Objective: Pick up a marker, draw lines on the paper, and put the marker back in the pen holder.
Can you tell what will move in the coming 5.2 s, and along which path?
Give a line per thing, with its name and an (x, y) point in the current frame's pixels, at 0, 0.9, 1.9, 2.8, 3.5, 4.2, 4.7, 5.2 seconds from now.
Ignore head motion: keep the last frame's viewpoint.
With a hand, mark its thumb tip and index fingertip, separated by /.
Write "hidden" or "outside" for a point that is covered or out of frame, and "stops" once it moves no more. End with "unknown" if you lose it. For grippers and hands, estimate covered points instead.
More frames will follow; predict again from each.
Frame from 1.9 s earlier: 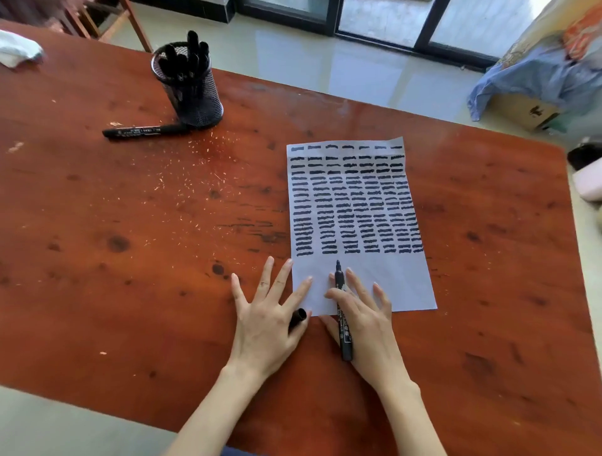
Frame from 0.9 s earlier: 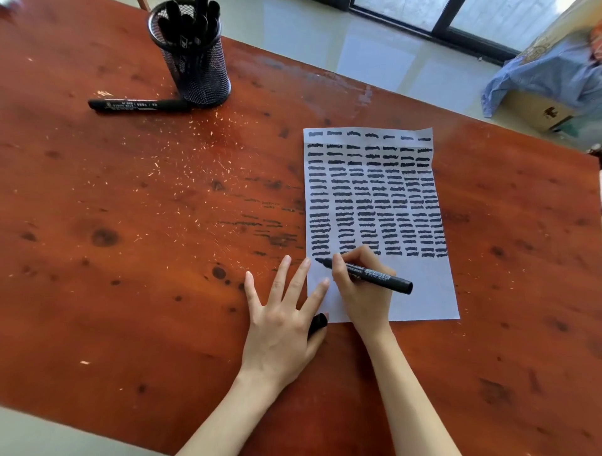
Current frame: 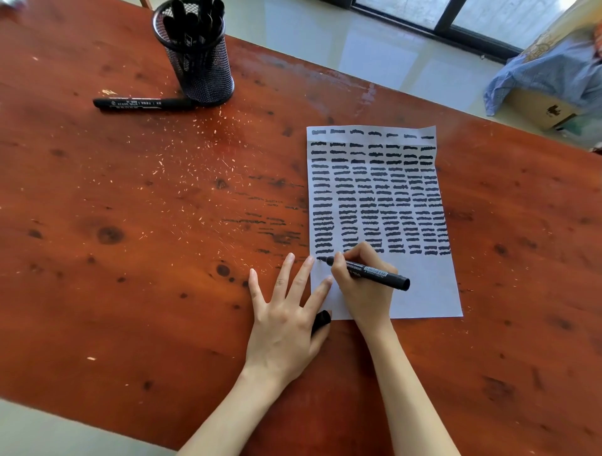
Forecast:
black marker: (367, 272) (371, 274) (371, 273) (398, 254) outside outside (581, 440) (568, 416)
black marker cap: (322, 320) (321, 319) (320, 320) (300, 313) (416, 389) outside (445, 412) (427, 403)
left hand: (325, 314)/(327, 279) (325, 313)/(327, 279) (325, 312)/(326, 279) (319, 300)/(316, 278) (430, 403)/(432, 398) outside (484, 424)/(497, 384) (462, 400)/(463, 427)
right hand: (340, 253)/(345, 268) (346, 251)/(351, 267) (349, 251)/(350, 264) (367, 233)/(369, 250) outside/(597, 420) outside outside/(601, 329) outside

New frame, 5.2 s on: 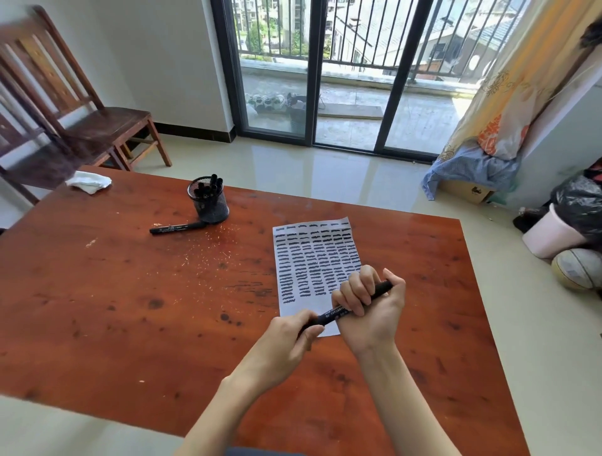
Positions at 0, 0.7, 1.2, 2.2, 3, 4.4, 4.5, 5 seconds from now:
black marker: (344, 309) (278, 284) (229, 268) (202, 182) hidden hidden hidden hidden
black marker: (178, 228) (178, 228) (178, 228) (178, 228) (177, 226) (350, 311) (345, 314) (386, 271)
black marker cap: (308, 326) (260, 307) (203, 269) hidden hidden hidden hidden hidden
left hand: (322, 324)/(323, 333) (264, 305)/(266, 321) (211, 273)/(205, 254) (185, 279)/(190, 268) (185, 278)/(189, 265) (336, 333)/(332, 357) (334, 327)/(331, 352) (287, 324)/(289, 346)
right hand: (380, 270)/(371, 293) (296, 239)/(287, 273) (245, 263)/(240, 264) (200, 176)/(203, 178) (178, 228)/(179, 221) (343, 286)/(361, 308) (336, 289)/(357, 306) (382, 252)/(396, 267)

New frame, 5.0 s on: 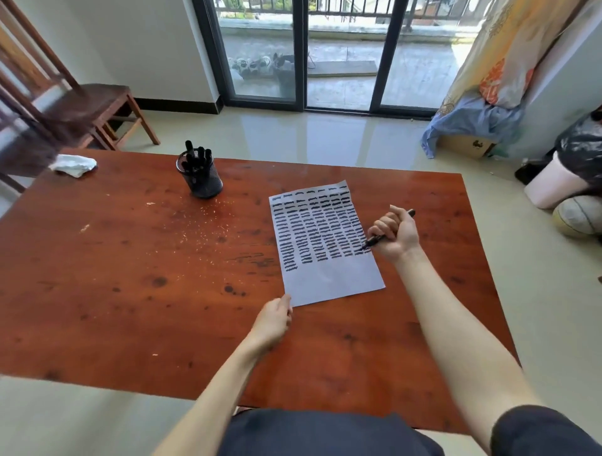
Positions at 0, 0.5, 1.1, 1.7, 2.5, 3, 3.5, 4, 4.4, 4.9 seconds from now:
black marker: (388, 231) (354, 248) (339, 261) (336, 258) (332, 262) (333, 261) (334, 262) (335, 262) (334, 263) (347, 254)
black marker cap: (288, 303) (295, 283) (307, 305) stops
left hand: (291, 292)/(295, 313) (301, 281)/(294, 287) (299, 295)/(308, 278) stops
right hand: (382, 212)/(398, 227) (371, 235)/(342, 236) (333, 254)/(325, 245) (314, 256)/(321, 262) (308, 256)/(316, 266) (311, 255)/(318, 265) (313, 255)/(320, 266) (314, 255)/(321, 264) (315, 255)/(321, 264) (326, 247)/(328, 255)

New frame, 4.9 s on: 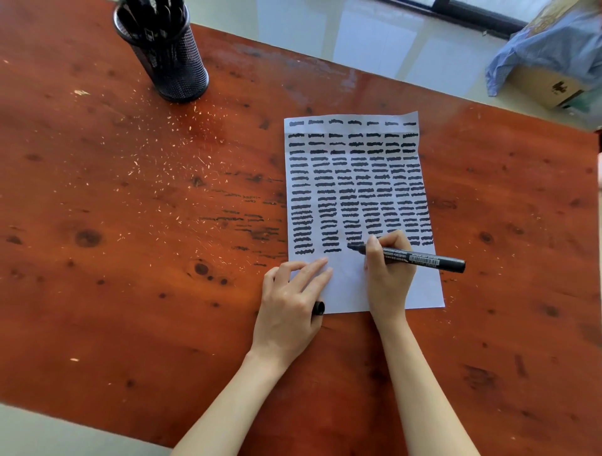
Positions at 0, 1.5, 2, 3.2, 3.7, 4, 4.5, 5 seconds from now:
black marker: (408, 257) outside outside outside (287, 320) (175, 181) outside outside
black marker cap: (318, 308) outside outside (426, 438) (230, 308) (116, 168) hidden hidden
left hand: (311, 294)/(326, 267) outside outside (451, 433)/outside (249, 310)/(242, 266) (131, 224)/(122, 181) (93, 189)/(99, 156) (105, 199)/(111, 165)
right hand: (371, 234)/(373, 249) outside outside outside (311, 326)/(307, 342) (208, 183)/(203, 181) outside outside

